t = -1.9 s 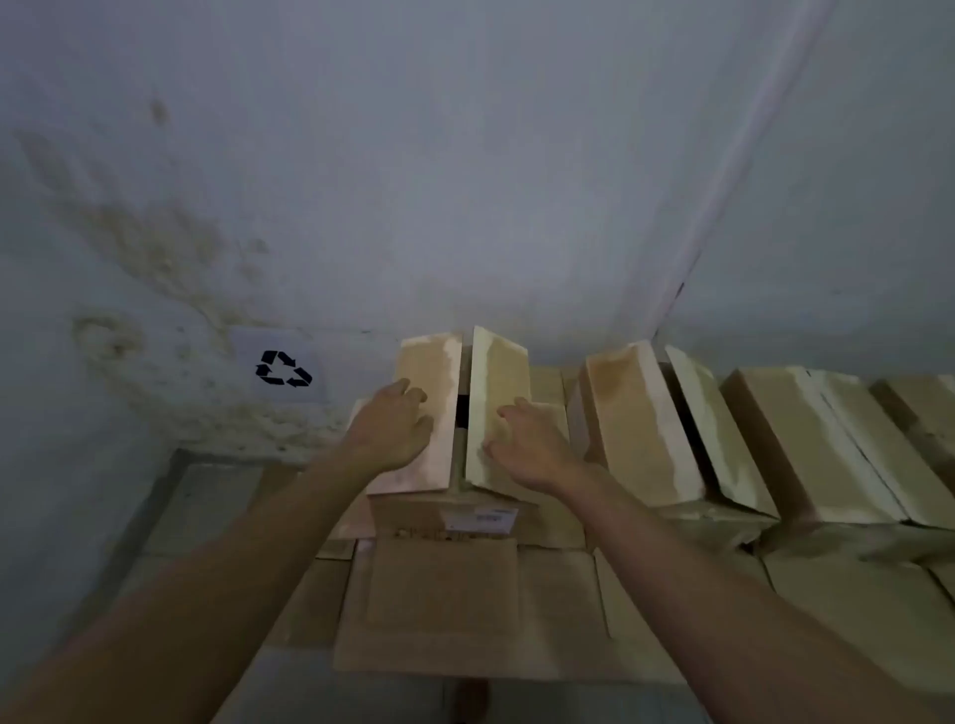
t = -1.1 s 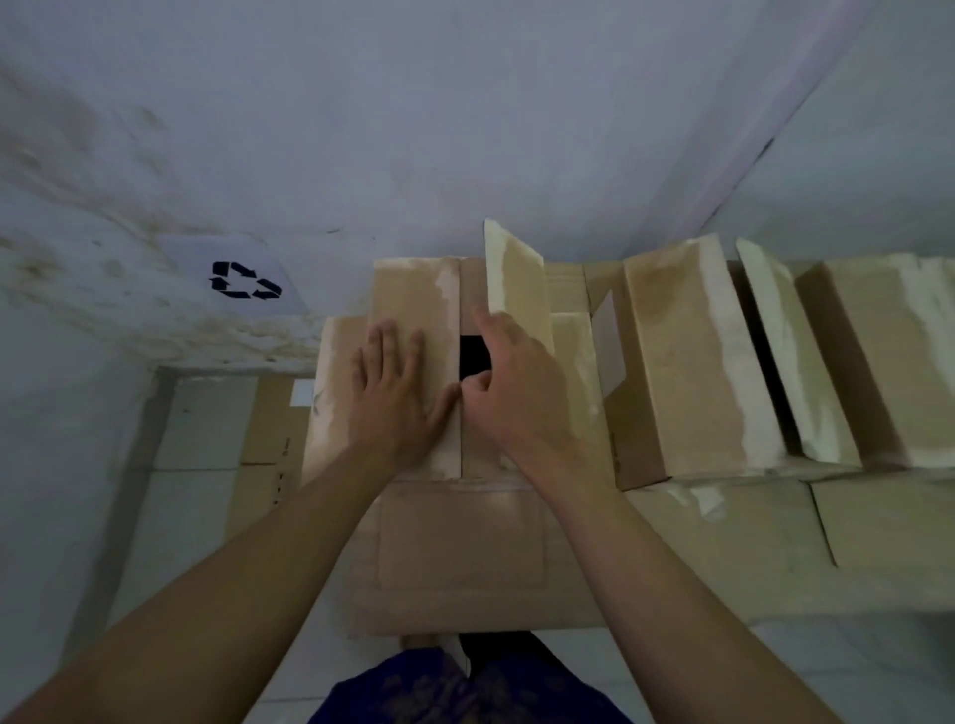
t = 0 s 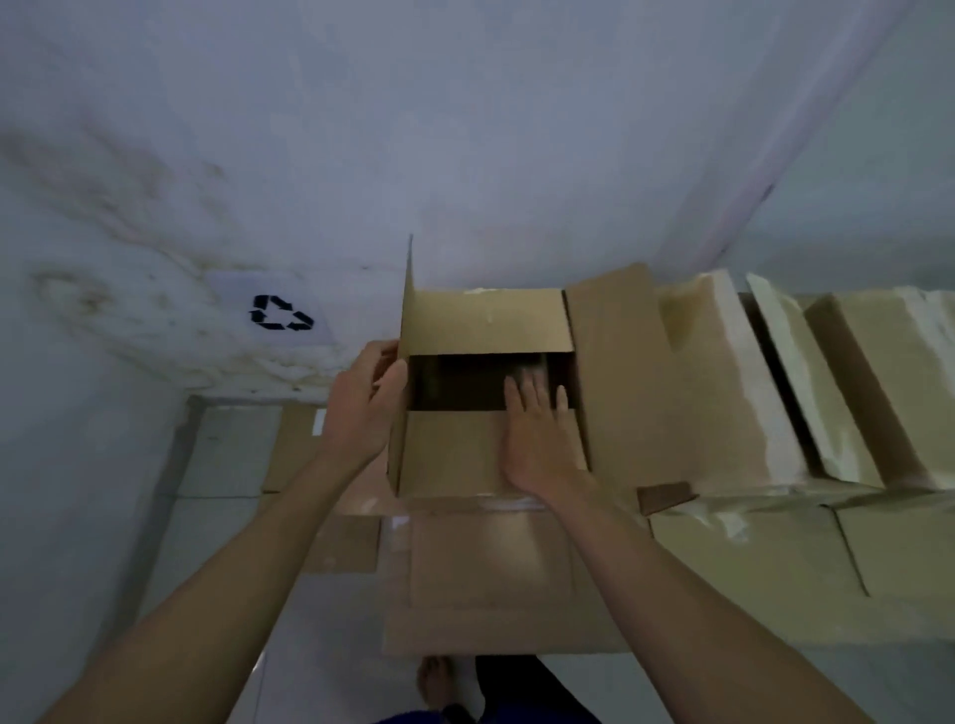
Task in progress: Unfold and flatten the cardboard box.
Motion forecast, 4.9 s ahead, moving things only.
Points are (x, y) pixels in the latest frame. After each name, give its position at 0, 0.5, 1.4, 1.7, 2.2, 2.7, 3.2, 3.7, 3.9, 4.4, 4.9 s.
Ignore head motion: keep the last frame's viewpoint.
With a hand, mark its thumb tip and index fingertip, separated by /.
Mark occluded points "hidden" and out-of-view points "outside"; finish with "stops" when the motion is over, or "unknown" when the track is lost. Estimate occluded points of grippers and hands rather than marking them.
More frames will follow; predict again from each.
brown cardboard box with white label: (489, 396) (489, 405) (494, 399) (493, 389) (492, 401) (494, 394) (490, 401) (476, 407) (478, 408) (463, 385) (498, 233)
left hand: (401, 359)/(404, 341) (342, 396)/(349, 381) (419, 366)/(403, 300) (416, 359)/(398, 284) (424, 357)/(401, 286) (436, 341)/(416, 287) (570, 530)/(547, 499) (599, 464)/(556, 431) (593, 466)/(548, 424) (551, 412)/(495, 394) (483, 187)/(484, 232)
right hand: (515, 435)/(514, 371) (448, 420)/(458, 438) (462, 355)/(461, 328) (477, 315)/(477, 306) (477, 316)/(479, 278) (528, 363)/(546, 302) (603, 454)/(605, 432) (576, 460)/(615, 443) (581, 460)/(599, 463) (568, 418)/(559, 415) (595, 200)/(663, 108)

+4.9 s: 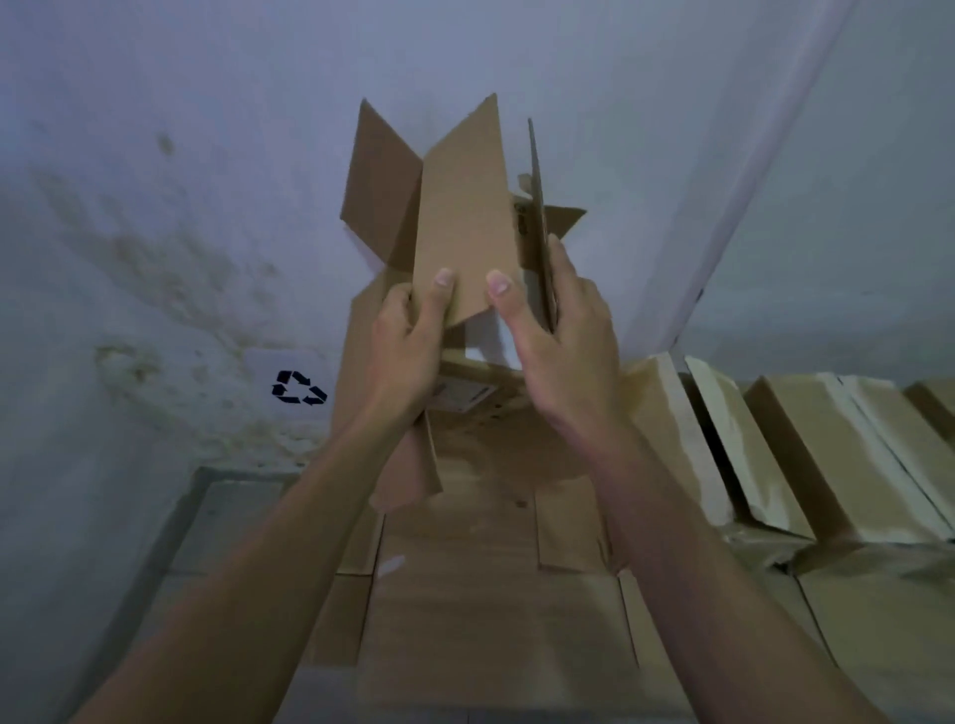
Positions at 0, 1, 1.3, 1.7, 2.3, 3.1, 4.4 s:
brown cardboard box with white label: (455, 299) (446, 434) (430, 435) (429, 498) (432, 541) (443, 535) (209, 517)
left hand: (445, 272)/(451, 302) (398, 473)/(362, 461) (353, 466)/(260, 424) (357, 619)/(376, 539) (421, 666)/(422, 617) (407, 489)/(348, 480) (74, 452)/(18, 415)
right hand: (501, 277)/(551, 233) (499, 467)/(515, 404) (450, 522)/(437, 453) (437, 608)/(430, 536) (458, 655)/(469, 613) (490, 537)/(531, 481) (324, 457)/(386, 410)

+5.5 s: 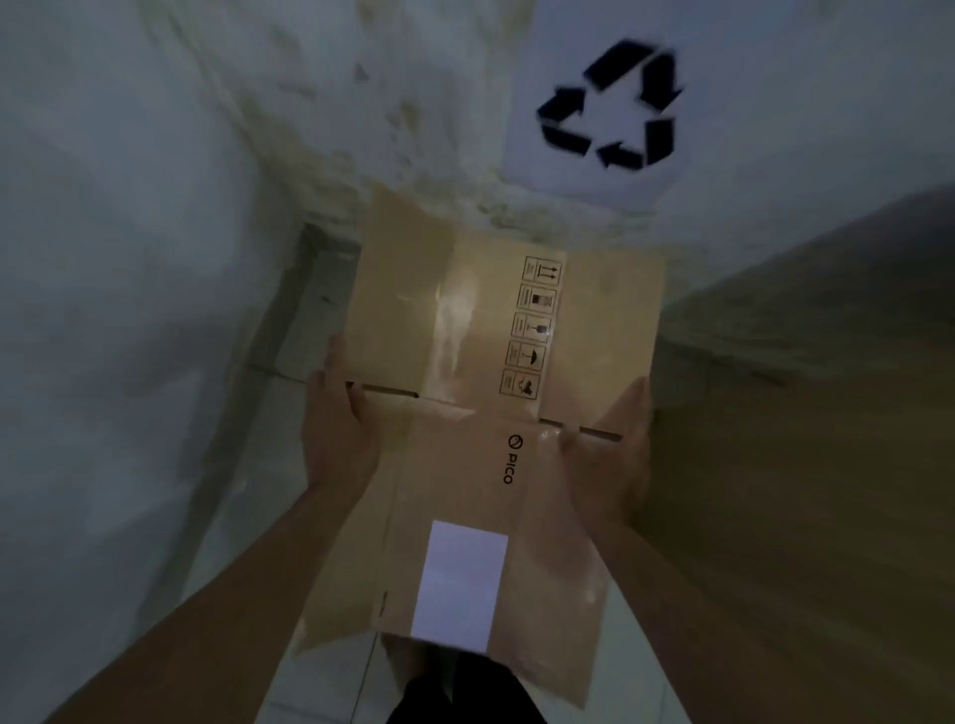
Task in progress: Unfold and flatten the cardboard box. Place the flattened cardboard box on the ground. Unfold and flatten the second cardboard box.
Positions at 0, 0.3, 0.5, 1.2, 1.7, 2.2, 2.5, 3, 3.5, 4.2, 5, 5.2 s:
brown cardboard box with white label: (480, 440) (469, 392) (470, 397) (483, 410) (487, 426) stops
left hand: (351, 386)/(329, 331) (388, 355)/(374, 318) (402, 374)/(383, 341) (432, 396)/(409, 362) (465, 436)/(455, 406) (485, 561)/(457, 498) (732, 715)/(650, 542) unknown
right hand: (574, 423)/(647, 384) (536, 380)/(588, 358) (524, 391)/(572, 373) (529, 427)/(552, 405) (492, 475)/(508, 429) (587, 567)/(601, 462) outside/(871, 576) unknown

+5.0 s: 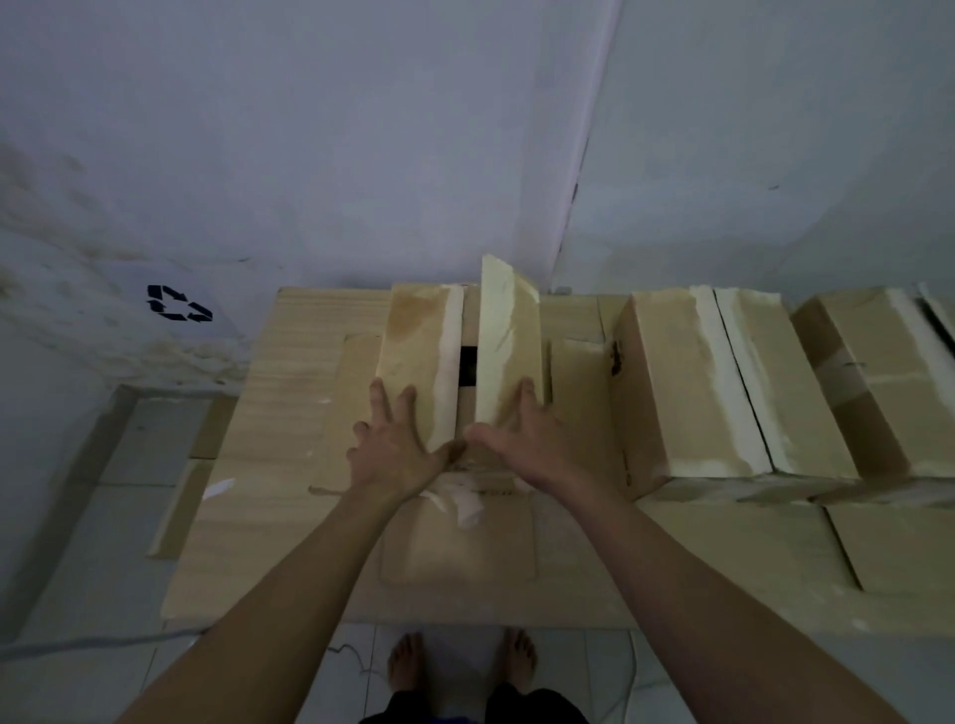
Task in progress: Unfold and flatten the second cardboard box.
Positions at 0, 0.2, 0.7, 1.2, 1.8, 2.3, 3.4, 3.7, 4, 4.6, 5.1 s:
brown cardboard box with torn tape: (463, 385) (420, 388) (423, 378) (438, 369) (445, 376) (454, 390) (454, 420) (446, 410) (419, 399) (373, 396) (384, 310)
left hand: (465, 440)/(408, 388) (423, 434)/(368, 387) (413, 431)/(364, 382) (270, 404)/(283, 330) (330, 403)/(315, 389) (344, 397)/(323, 350) (374, 348)/(340, 287) (379, 353)/(395, 311) (498, 414)/(476, 373) (418, 430)/(412, 373) (373, 311)/(362, 273)
right hand: (464, 428)/(528, 376) (460, 401)/(489, 364) (494, 432)/(493, 425) (420, 405)/(426, 357) (359, 444)/(370, 433) (404, 417)/(404, 382) (421, 291)/(414, 264) (507, 330)/(526, 308) (510, 399)/(523, 381) (467, 440)/(472, 449) (469, 322)/(479, 296)

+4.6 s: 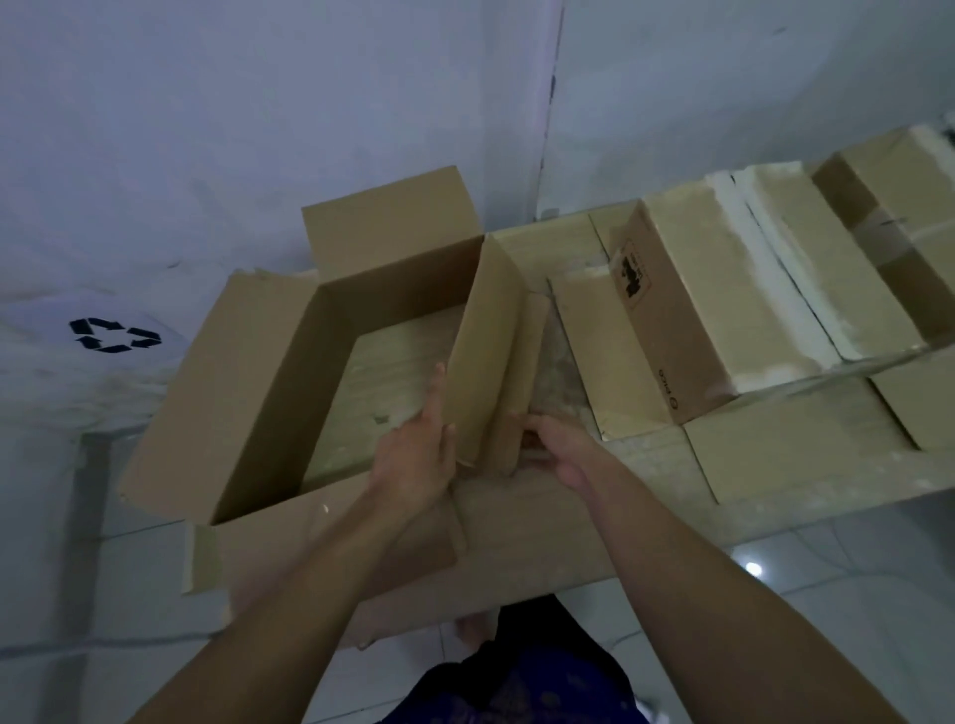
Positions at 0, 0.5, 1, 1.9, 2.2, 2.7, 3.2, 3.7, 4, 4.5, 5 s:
brown cardboard box with torn tape: (373, 381) (343, 300) (324, 313) (345, 391) (343, 399) (331, 394) (353, 364) (369, 399) (376, 395) (384, 440) (315, 436)
left hand: (453, 417)/(429, 355) (375, 299)/(344, 252) (238, 324)/(242, 297) (236, 418)/(288, 424) (339, 430)/(239, 376) (192, 426)/(51, 402) (277, 399)/(249, 354) (321, 473)/(285, 436) (303, 447)/(277, 429) (297, 461)/(254, 447) (181, 453)/(127, 422)
right hand: (504, 410)/(508, 416) (492, 282)/(493, 246) (368, 318)/(410, 248) (404, 381)/(424, 388) (429, 380)/(519, 298) (415, 397)/(378, 338) (405, 447)/(367, 376) (420, 445)/(413, 413) (458, 388)/(453, 353) (470, 397)/(494, 359) (416, 374)/(440, 300)

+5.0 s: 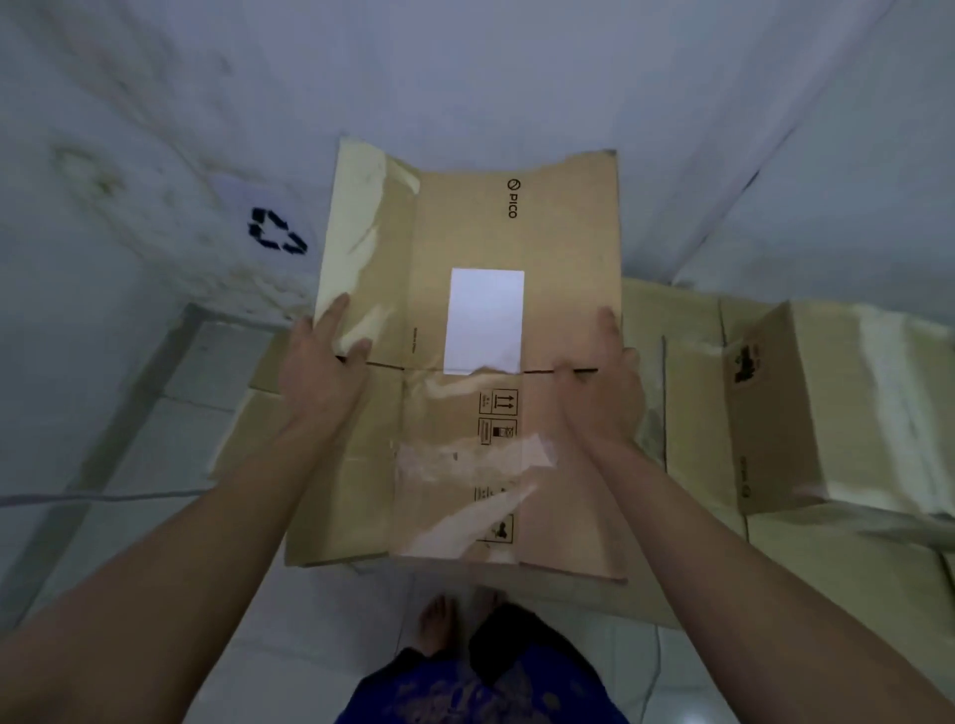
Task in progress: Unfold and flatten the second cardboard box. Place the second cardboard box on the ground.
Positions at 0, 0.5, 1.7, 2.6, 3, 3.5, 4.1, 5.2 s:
brown cardboard box with torn tape: (466, 370) (351, 307) (47, 397) (268, 404) (296, 413) (296, 414) (288, 409) (288, 409)
left hand: (364, 337)/(339, 296) (158, 269)/(100, 198) outside (220, 385)/(229, 367) (248, 403)/(258, 383) (258, 407)/(249, 387) (207, 400)/(212, 393) (169, 400)/(194, 386)
right hand: (565, 359)/(612, 309) (488, 284)/(569, 202) (130, 372)/(166, 323) (308, 408)/(329, 396) (334, 424)/(351, 407) (320, 431)/(347, 413) (226, 417)/(253, 401) (276, 454)/(309, 424)

